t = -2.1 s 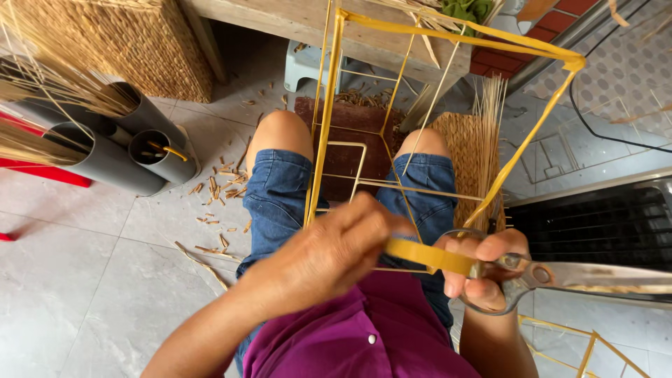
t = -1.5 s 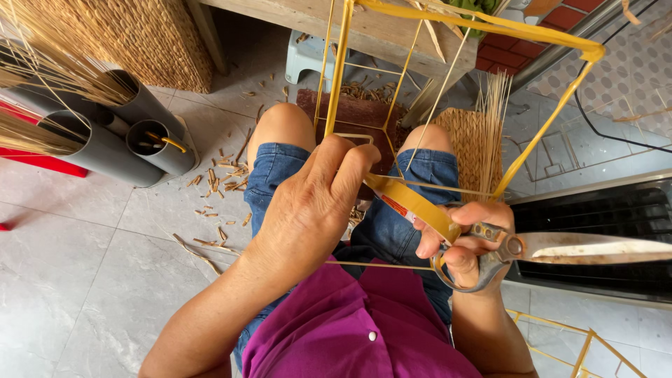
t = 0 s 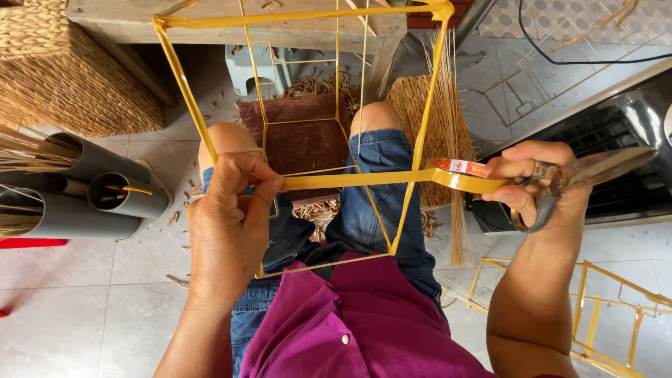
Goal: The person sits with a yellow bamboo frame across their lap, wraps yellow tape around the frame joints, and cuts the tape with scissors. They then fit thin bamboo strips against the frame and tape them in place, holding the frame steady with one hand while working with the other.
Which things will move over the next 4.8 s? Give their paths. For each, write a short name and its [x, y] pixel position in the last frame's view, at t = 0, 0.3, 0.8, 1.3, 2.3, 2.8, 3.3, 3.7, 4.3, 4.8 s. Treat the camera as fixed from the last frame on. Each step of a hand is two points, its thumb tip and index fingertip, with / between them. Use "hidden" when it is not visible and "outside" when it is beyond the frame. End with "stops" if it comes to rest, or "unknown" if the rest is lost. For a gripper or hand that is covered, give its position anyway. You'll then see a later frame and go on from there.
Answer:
yellow taped box frame: [310, 136] [299, 131] [293, 131] [306, 131] [296, 105] [307, 109] [309, 97] [307, 102] [309, 105] [304, 140]
roll of yellow tape: [467, 175] [458, 166] [459, 166] [458, 166] [471, 166] [543, 157] [512, 140] [518, 151] [524, 150] outside
large metal scissors: [567, 176] [556, 164] [563, 155] [559, 153] [586, 148] [619, 159] [596, 225] [458, 253] [451, 236] [527, 201]
left hand: [276, 180]/[262, 178] [262, 173]/[250, 170] [308, 191]/[328, 137] [343, 197]/[359, 152] [423, 181]/[428, 149] [485, 186]/[487, 166] [464, 146]/[480, 142] [464, 149]/[471, 142] [477, 146]/[478, 139] [368, 83]/[338, 50]
right hand: [496, 184]/[520, 154] [487, 176]/[512, 143] [493, 170]/[510, 137] [496, 171]/[507, 138] [514, 174]/[528, 136] [530, 177]/[560, 137] [519, 275]/[540, 249] [444, 288]/[426, 240] [430, 243]/[416, 220] [456, 188]/[485, 175]

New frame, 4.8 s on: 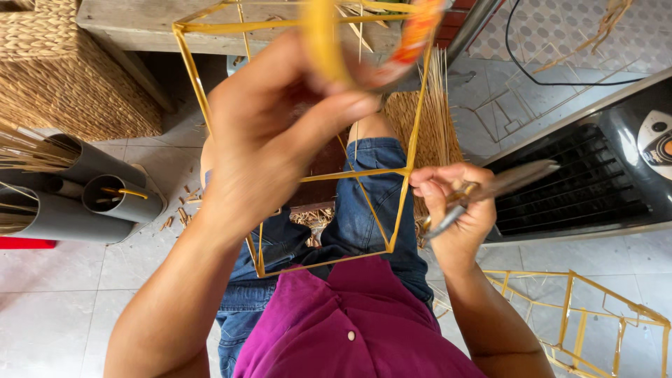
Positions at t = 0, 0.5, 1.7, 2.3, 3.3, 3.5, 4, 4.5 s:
yellow taped box frame: [315, 142] [283, 137] [216, 29] outside [270, 29] [287, 32] stops
roll of yellow tape: [373, 37] [72, 208] [252, 240] [159, 136] [370, 147] [451, 130] [450, 119] [433, 118]
large metal scissors: [478, 192] [382, 227] [427, 167] [323, 123] [493, 109] [566, 118] [558, 109] [526, 99]
left hand: [363, 108]/[348, 92] [115, 246]/[102, 238] [200, 290]/[209, 268] [49, 127]/outside [172, 139]/[170, 118] [188, 142]/[190, 126] [192, 137]/[184, 126] [221, 129]/[207, 118]
right hand: [428, 182]/[448, 173] [347, 231]/[357, 201] [377, 193]/[387, 133] [258, 175]/[267, 117] [435, 163]/[429, 101] [494, 148]/[517, 94] [478, 127]/[508, 93] [464, 123]/[478, 92]

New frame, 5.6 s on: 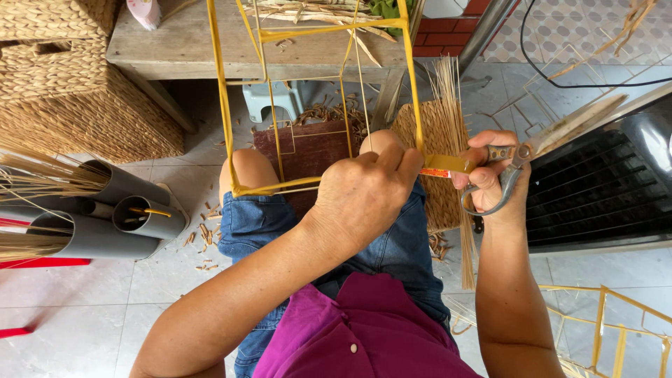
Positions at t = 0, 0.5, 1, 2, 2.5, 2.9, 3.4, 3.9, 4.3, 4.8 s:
yellow taped box frame: [318, 92] [313, 79] [319, 81] [321, 85] [333, 82] [337, 77] [354, 83] [315, 83] [326, 90] [320, 88]
roll of yellow tape: [441, 166] [441, 161] [455, 159] [487, 142] [501, 141] [501, 140] [469, 15] [139, 123] [221, 149] [237, 127]
large metal scissors: [527, 151] [532, 148] [556, 146] [443, 223] [447, 212] [449, 199] [518, 169] [457, 138] [380, 164] [361, 154]
left hand: [392, 172]/[392, 170] [297, 177]/[280, 174] [393, 165]/[410, 143] [446, 152]/[460, 139] [458, 145]/[477, 135] [461, 137]/[476, 135] [451, 36]/[447, 30] [168, 165]/[156, 158] [233, 172]/[230, 169] [249, 147]/[247, 142]
right hand: [476, 176]/[478, 141] [476, 170]/[481, 136] [495, 168]/[508, 143] [429, 254]/[416, 219] [429, 237]/[420, 208] [431, 212]/[419, 187] [467, 173]/[478, 159] [415, 145]/[420, 120] [354, 164]/[367, 150] [339, 155]/[349, 140]

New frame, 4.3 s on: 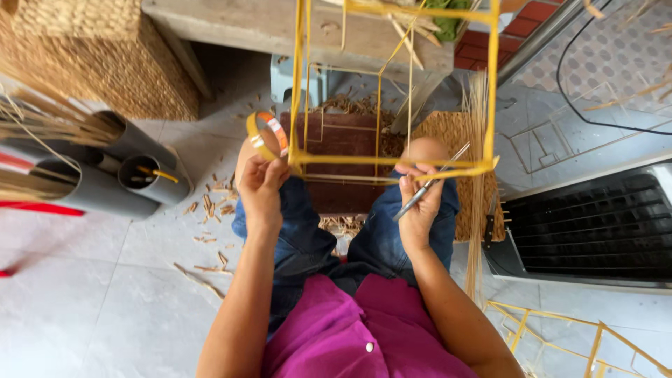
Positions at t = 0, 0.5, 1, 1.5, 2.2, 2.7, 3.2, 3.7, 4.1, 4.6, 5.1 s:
yellow taped box frame: [386, 94] [373, 89] [386, 84] [365, 107] [362, 120] [362, 120] [363, 123] [363, 126] [354, 134] [345, 135] [344, 128]
roll of yellow tape: [268, 136] [287, 116] [286, 81] [270, 11] [274, 157] [346, 220] [332, 197] [344, 195] [430, 194] [443, 181] [440, 171]
large metal scissors: [430, 183] [407, 166] [425, 159] [455, 122] [490, 121] [416, 201] [399, 193] [404, 181] [481, 198] [476, 189] [459, 174]
left hand: [275, 162]/[272, 158] [295, 138]/[294, 133] [295, 114]/[294, 109] [281, 48]/[281, 45] [260, 190]/[260, 179] [307, 223]/[301, 205] [288, 187]/[279, 179] [310, 195]/[294, 188] [305, 188]/[292, 183] [311, 182]/[305, 179] [316, 179]/[314, 174]
right hand: [403, 177]/[419, 165] [384, 163]/[397, 149] [400, 156]/[409, 147] [421, 122]/[438, 104] [461, 116]/[471, 116] [384, 227]/[382, 204] [360, 210]/[370, 188] [368, 199]/[376, 177] [445, 209]/[457, 176] [450, 196]/[467, 170] [444, 182]/[462, 159]

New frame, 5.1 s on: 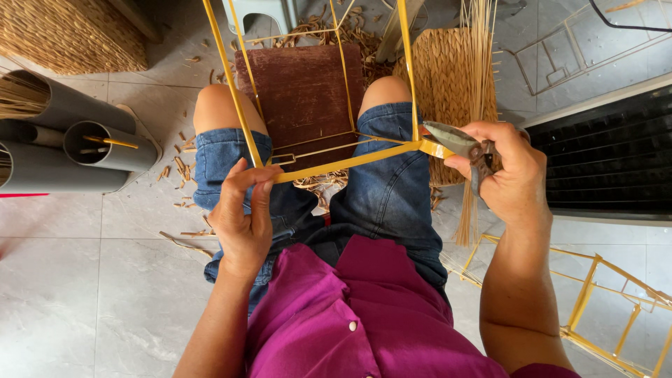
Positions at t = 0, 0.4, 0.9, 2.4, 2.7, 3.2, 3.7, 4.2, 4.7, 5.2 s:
yellow taped box frame: [318, 76] [320, 73] [292, 57] outside outside outside outside outside [298, 27] [303, 31]
roll of yellow tape: [441, 145] [442, 139] [436, 152] [428, 140] [431, 139] [431, 140] [444, 142] [443, 139] [460, 133] [460, 130]
large metal scissors: [467, 149] [473, 145] [457, 149] [443, 137] [447, 136] [457, 141] [467, 134] [502, 150] [439, 214] [433, 194]
left hand: [269, 177]/[264, 173] [287, 181]/[301, 150] [316, 192]/[345, 153] [382, 164]/[389, 142] [398, 142]/[390, 145] [427, 148]/[413, 136] [422, 140]/[434, 137] [419, 137]/[425, 136] [425, 137]/[441, 128] [426, 137]/[441, 127]
right hand: [446, 160]/[472, 128] [444, 158]/[472, 125] [439, 167]/[461, 137] [427, 156]/[449, 127] [426, 156]/[451, 125] [435, 159]/[461, 129] [441, 151]/[469, 121] [463, 170]/[501, 132] [425, 237]/[417, 212] [422, 204]/[408, 189]

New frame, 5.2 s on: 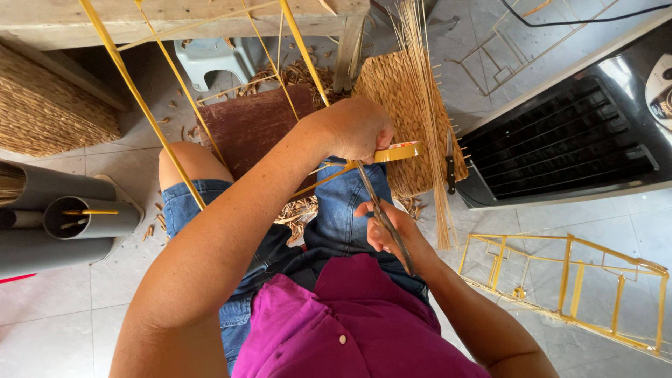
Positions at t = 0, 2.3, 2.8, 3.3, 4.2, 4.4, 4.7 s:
yellow taped box frame: [236, 89] [205, 90] [239, 130] [215, 142] [238, 155] [248, 156] [256, 153]
roll of yellow tape: [394, 151] hidden hidden [234, 248] [308, 243] [309, 237] [311, 231]
large metal scissors: [381, 215] [375, 140] [384, 94] [393, 217] [399, 223] [396, 220] [393, 212]
right hand: [370, 228]/[360, 214] [327, 154]/[330, 106] [345, 113]/[347, 77] [344, 238]/[347, 190] [351, 249]/[356, 217] [350, 244]/[357, 213] [349, 237]/[354, 204]

